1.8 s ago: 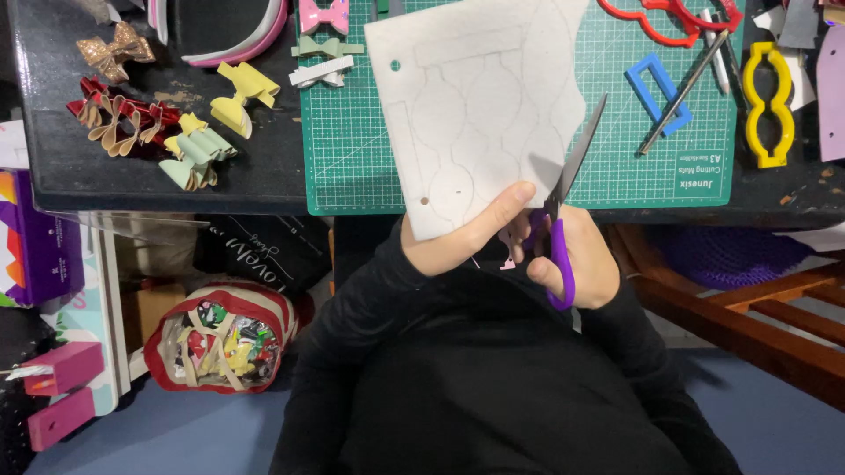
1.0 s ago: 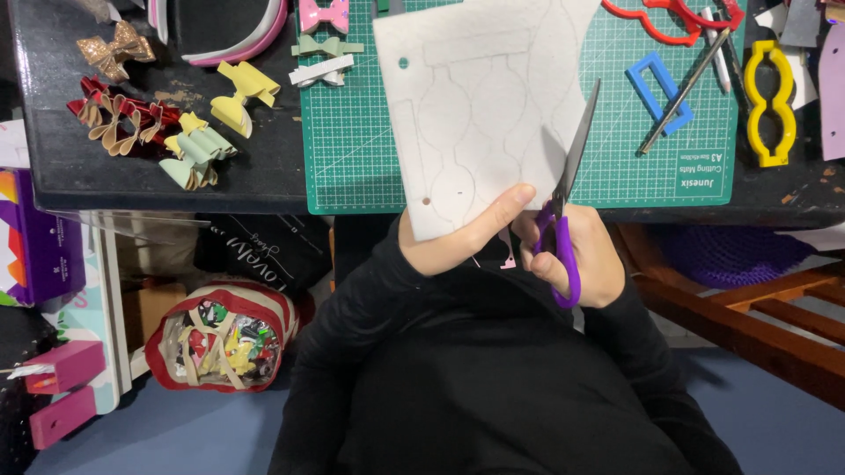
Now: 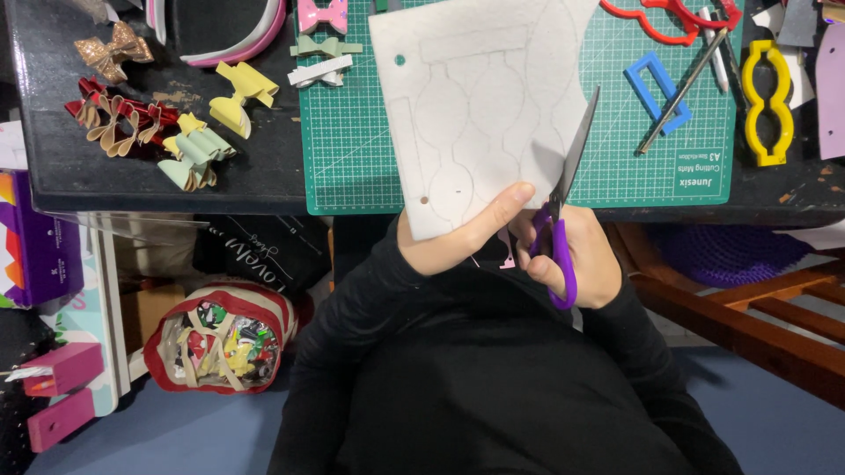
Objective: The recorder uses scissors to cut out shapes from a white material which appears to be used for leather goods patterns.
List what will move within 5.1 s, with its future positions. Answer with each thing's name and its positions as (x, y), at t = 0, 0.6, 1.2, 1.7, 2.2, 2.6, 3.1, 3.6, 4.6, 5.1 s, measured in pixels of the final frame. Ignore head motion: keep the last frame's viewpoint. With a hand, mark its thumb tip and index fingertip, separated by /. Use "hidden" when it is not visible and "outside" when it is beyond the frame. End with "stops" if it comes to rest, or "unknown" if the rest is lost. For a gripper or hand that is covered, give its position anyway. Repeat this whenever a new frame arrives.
purple-handled scissors: (556, 205) (553, 207) (620, 175) (541, 219) (542, 211) (544, 213) (547, 212) (551, 213) (557, 213) (558, 213)
white sheet with traced bow patterns: (479, 110) (471, 110) (473, 130) (469, 110) (475, 112) (475, 114) (479, 114) (487, 111) (509, 116) (509, 113)
left hand: (525, 195)/(528, 197) (523, 183)/(524, 158) (528, 189)/(529, 159) (523, 177)/(528, 159) (528, 180)/(532, 181) (532, 182)/(533, 192) (530, 185)/(534, 185) (532, 185)/(533, 183) (532, 198)/(532, 188) (531, 198)/(531, 187)
right hand: (533, 269)/(542, 255) (527, 271)/(530, 245) (537, 194)/(546, 190) (516, 279)/(508, 240) (513, 268)/(514, 248) (515, 271)/(515, 258) (514, 270)/(526, 252) (516, 274)/(530, 251) (532, 279)/(534, 251) (528, 277)/(543, 255)

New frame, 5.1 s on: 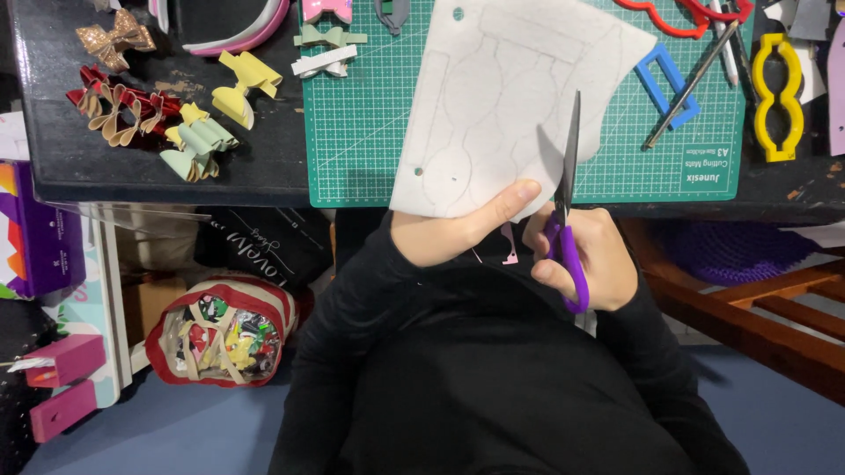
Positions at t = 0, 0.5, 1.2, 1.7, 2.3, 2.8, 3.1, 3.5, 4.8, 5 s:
purple-handled scissors: (561, 208) (564, 206) (566, 203) (568, 202) (572, 196) (568, 194) (568, 194) (575, 184) (581, 174) (581, 175)
white sheet with traced bow patterns: (512, 106) (520, 109) (522, 107) (529, 108) (521, 130) (514, 130) (511, 131) (515, 147) (520, 159) (520, 159)
left hand: (533, 192)/(533, 182) (529, 199)/(527, 175) (533, 199)/(534, 183) (498, 156)/(501, 125) (504, 174)/(496, 166) (500, 175)/(490, 169) (500, 176)/(493, 166) (507, 189)/(505, 166) (517, 205)/(513, 172) (516, 204)/(512, 171)
right hand: (529, 273)/(545, 251) (541, 273)/(546, 247) (533, 270)/(549, 248) (536, 263)/(555, 247) (543, 257)/(515, 240) (533, 248)/(521, 247) (531, 247)/(520, 241) (536, 249)/(513, 229) (543, 243)/(525, 186) (545, 247)/(524, 189)

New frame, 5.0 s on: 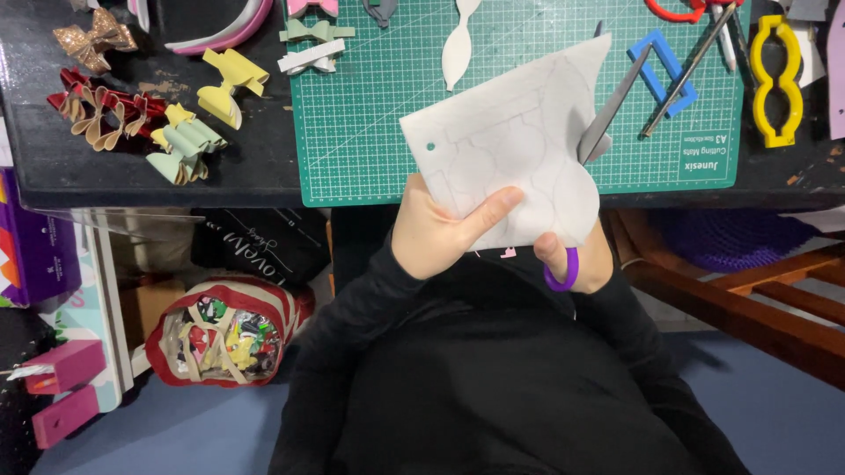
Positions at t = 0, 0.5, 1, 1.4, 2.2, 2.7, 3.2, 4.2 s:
purple-handled scissors: (578, 166) (578, 169) (576, 174) (574, 177) (574, 179) (573, 184) (579, 186) (580, 194)
white sheet with traced bow patterns: (515, 152) (508, 149) (504, 156) (496, 155) (492, 161) (492, 171) (489, 168) (485, 175)
left hand: (512, 199)/(507, 164) (507, 197)/(505, 168) (503, 203)/(499, 179) (496, 199)/(493, 175) (487, 204)/(487, 178) (478, 210)/(478, 178) (473, 210)/(471, 183) (461, 217)/(458, 193)
right hand: (543, 242)/(521, 182) (542, 237)/(516, 217) (555, 240)/(521, 216) (546, 238)/(529, 239) (549, 238)/(525, 207) (557, 254)/(544, 232) (555, 248)/(564, 245) (555, 263)/(573, 243)

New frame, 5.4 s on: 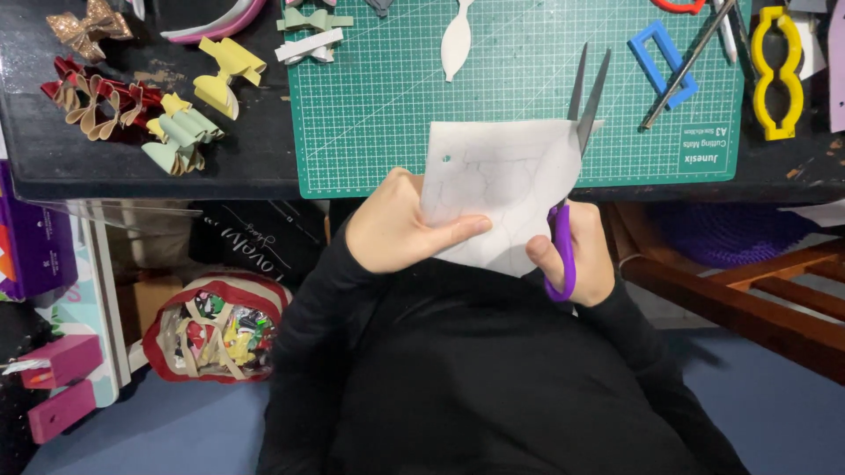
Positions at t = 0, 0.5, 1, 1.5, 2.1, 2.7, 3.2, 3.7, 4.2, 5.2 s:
purple-handled scissors: (570, 178) (616, 174) (518, 189) (573, 161) (680, 144) (602, 248) (702, 151) (570, 244) (551, 214) (551, 210)
white sheet with traced bow patterns: (496, 191) (431, 192) (380, 184) (468, 225) (543, 90) (529, 98) (528, 120) (513, 80) (527, 83) (531, 77)
left hand: (481, 228)/(472, 214) (426, 225)/(426, 201) (386, 217)/(385, 191) (454, 239)/(465, 195) (518, 170)/(509, 92) (507, 137)/(501, 61) (516, 192)/(515, 151) (504, 149)/(504, 109) (515, 161)/(516, 111) (517, 157)/(517, 103)
right hand: (528, 244)/(541, 237) (569, 214)/(572, 225) (499, 237)/(518, 222) (522, 212)/(544, 188) (589, 146)/(631, 159) (570, 308)/(574, 283) (603, 163)/(638, 172) (557, 317)/(568, 286) (534, 287)/(553, 250) (529, 279)/(551, 249)

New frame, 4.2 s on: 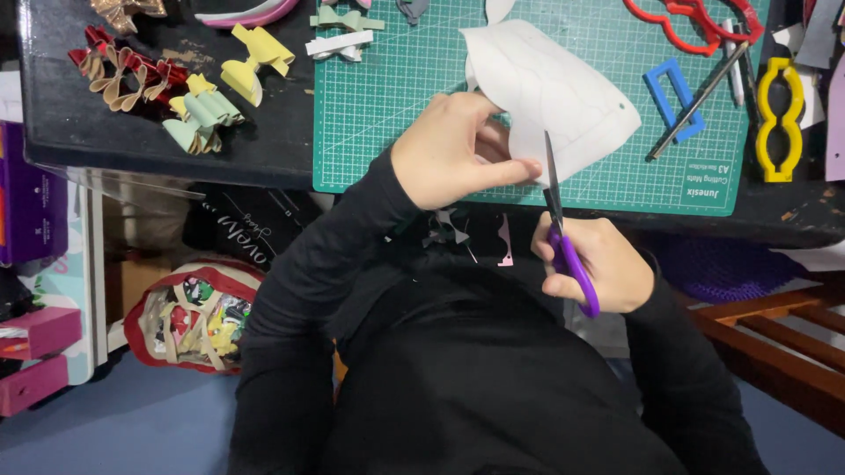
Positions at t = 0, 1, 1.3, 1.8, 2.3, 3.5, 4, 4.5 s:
white sheet with traced bow patterns: (552, 99) (556, 93) (555, 89) (554, 86) (558, 89) (564, 98) (575, 96) (575, 101)
right hand: (541, 292)/(555, 259) (534, 284)/(553, 259) (534, 277)/(540, 261) (539, 278)/(530, 258) (539, 277)/(538, 267) (536, 282)/(548, 266) (540, 274)/(547, 252) (538, 280)/(558, 260)

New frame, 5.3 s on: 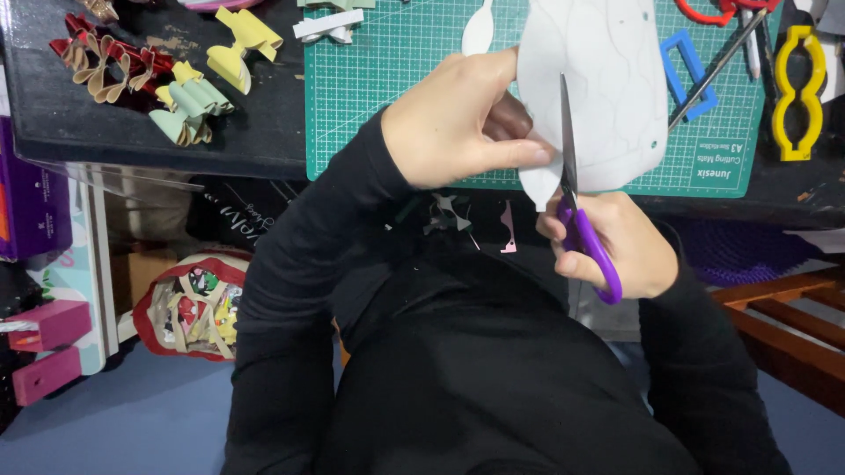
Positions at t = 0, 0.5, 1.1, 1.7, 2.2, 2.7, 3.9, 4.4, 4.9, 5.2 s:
purple-handled scissors: (572, 198) (577, 206) (574, 184) (567, 181) (568, 177) (572, 175) (570, 180) (574, 181) (580, 185) (581, 185)
white sheet with traced bow patterns: (591, 90) (595, 98) (624, 116) (620, 108) (620, 105) (615, 109) (635, 116) (647, 114) stops
left hand: (545, 154)/(556, 79) (546, 162)/(562, 76) (573, 124)/(574, 112) (564, 110)/(554, 109) (560, 123)/(555, 125) (571, 119)/(567, 122) (578, 121)/(569, 122) (581, 121)/(570, 124) (587, 132)/(578, 132) (588, 131)/(574, 134)
right hand: (553, 269)/(569, 243) (553, 273)/(579, 254) (530, 235)/(542, 222) (570, 237)/(531, 223) (561, 246)/(529, 221) (555, 244)/(534, 223) (570, 247)/(526, 224) (557, 247)/(541, 234) (572, 255)/(544, 230) (566, 254)/(549, 235)

